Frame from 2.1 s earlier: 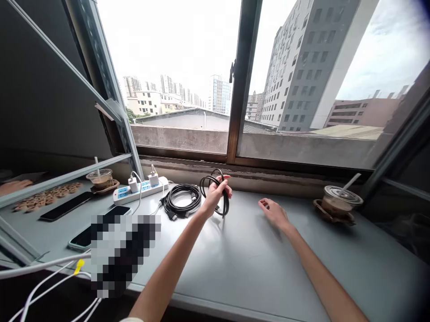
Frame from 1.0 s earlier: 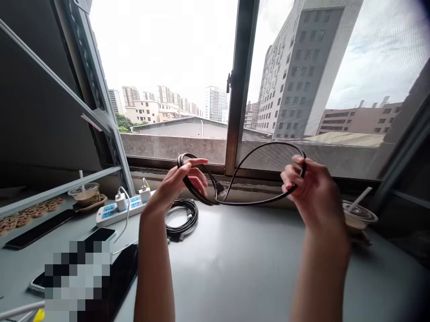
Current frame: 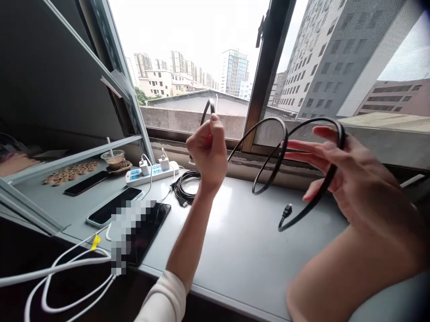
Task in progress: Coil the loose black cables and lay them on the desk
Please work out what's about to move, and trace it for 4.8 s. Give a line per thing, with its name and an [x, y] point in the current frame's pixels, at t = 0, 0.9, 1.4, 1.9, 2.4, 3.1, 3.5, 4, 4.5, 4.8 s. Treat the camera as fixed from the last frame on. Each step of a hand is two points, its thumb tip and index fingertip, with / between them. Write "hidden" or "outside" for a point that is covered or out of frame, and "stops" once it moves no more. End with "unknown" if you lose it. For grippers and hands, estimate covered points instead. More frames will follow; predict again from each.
black HDMI cable: [279, 159] [284, 156] [285, 154] [255, 167] [248, 156] [269, 166] [269, 162] [255, 144] [276, 150] [258, 140]
left hand: [211, 111]/[208, 151] [221, 119]/[222, 144] [253, 132]/[259, 165] [265, 134]/[279, 145] [249, 127]/[259, 145] [264, 142]/[264, 127] [252, 151]/[247, 126] [233, 129]/[223, 148] [243, 134]/[238, 153] [230, 120]/[218, 142]

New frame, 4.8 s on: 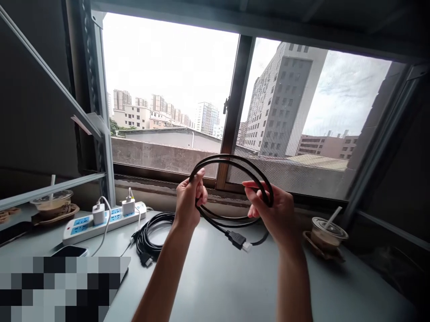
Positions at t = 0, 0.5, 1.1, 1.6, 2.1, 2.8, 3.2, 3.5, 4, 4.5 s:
black HDMI cable: [232, 191] [259, 192] [241, 183] [237, 199] [246, 207] [236, 204] [233, 209] [241, 213] [247, 204] [232, 225]
left hand: [209, 173]/[199, 191] [242, 198]/[239, 212] [217, 181]/[220, 183] [221, 185]/[225, 185] [237, 180]/[235, 184] [231, 179]/[223, 193] [222, 173]/[212, 193] [228, 174]/[225, 192] [239, 191]/[232, 193] [216, 221]/[217, 215]
right hand: [244, 191]/[242, 186] [272, 185]/[272, 181] [257, 180]/[265, 172] [249, 185]/[248, 171] [259, 181]/[258, 175] [249, 184]/[250, 184] [266, 186]/[247, 174] [252, 192]/[252, 184] [262, 178]/[262, 175] [241, 220]/[240, 211]

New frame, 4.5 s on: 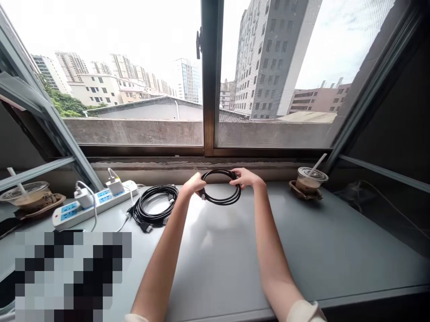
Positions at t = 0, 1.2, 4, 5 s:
black HDMI cable: [221, 187] [219, 202] stops
black HDMI cable: [156, 205] [156, 205] [154, 178] [249, 163]
left hand: [205, 186]/[206, 181] [172, 166]/[168, 167] [156, 139]/[156, 138] [235, 140]/[229, 178]
right hand: [230, 182]/[229, 174] [239, 164]/[242, 164] [186, 186]/[197, 199] [276, 121]/[259, 149]

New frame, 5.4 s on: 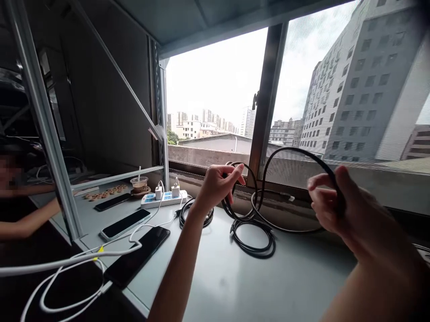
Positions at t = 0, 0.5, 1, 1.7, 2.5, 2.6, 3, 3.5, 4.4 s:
black HDMI cable: [265, 191] [235, 190] [209, 189] [207, 181] [208, 175] [209, 174] [214, 175] [227, 182] [244, 199]
left hand: [246, 167]/[243, 187] [215, 158]/[220, 173] [210, 166]/[214, 163] [202, 154]/[199, 161] [167, 144]/[171, 159] [166, 146]/[170, 160] [164, 148]/[165, 161] [174, 155]/[174, 166] [185, 150]/[191, 169]
right hand: [336, 164]/[311, 186] [259, 171]/[264, 156] [215, 169]/[237, 156] [222, 167]/[214, 176] [265, 154]/[245, 164] [272, 155]/[252, 163] [312, 157]/[294, 160] [379, 177]/[348, 159] [391, 170]/[365, 161]

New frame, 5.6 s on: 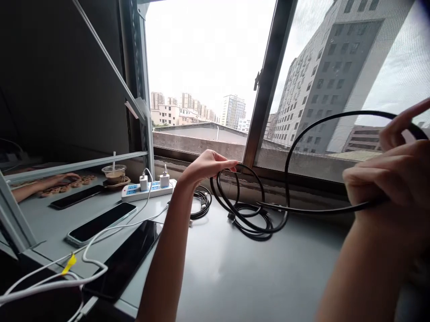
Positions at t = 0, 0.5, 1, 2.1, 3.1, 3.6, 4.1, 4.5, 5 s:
black HDMI cable: [279, 192] [256, 163] [251, 157] [271, 141] [266, 128] [268, 135] [269, 136] [260, 150] [260, 173]
left hand: [240, 163]/[235, 175] [195, 140]/[194, 145] [173, 133]/[179, 138] [222, 144]/[217, 144] [197, 132]/[193, 141] [200, 139]/[198, 145] unknown

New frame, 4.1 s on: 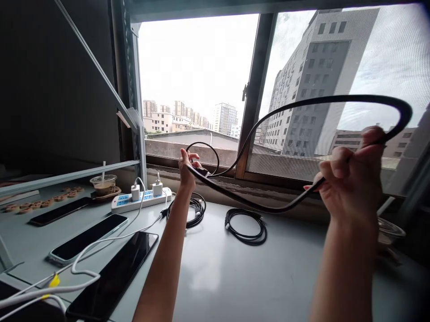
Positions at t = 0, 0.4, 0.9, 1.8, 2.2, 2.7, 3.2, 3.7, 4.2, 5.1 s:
black HDMI cable: [255, 145] [248, 158] [249, 179] [271, 158] [281, 172] [289, 181] [284, 190] [268, 201] [265, 176] [281, 169]
right hand: [357, 148]/[363, 142] [380, 148]/[354, 140] [306, 146]/[299, 136] [280, 145]/[258, 169] [273, 166]/[267, 169] [271, 183]/[271, 183] [272, 208]/[265, 199] [263, 182]/[272, 187] [275, 157]/[270, 166] [294, 155]/[300, 149]

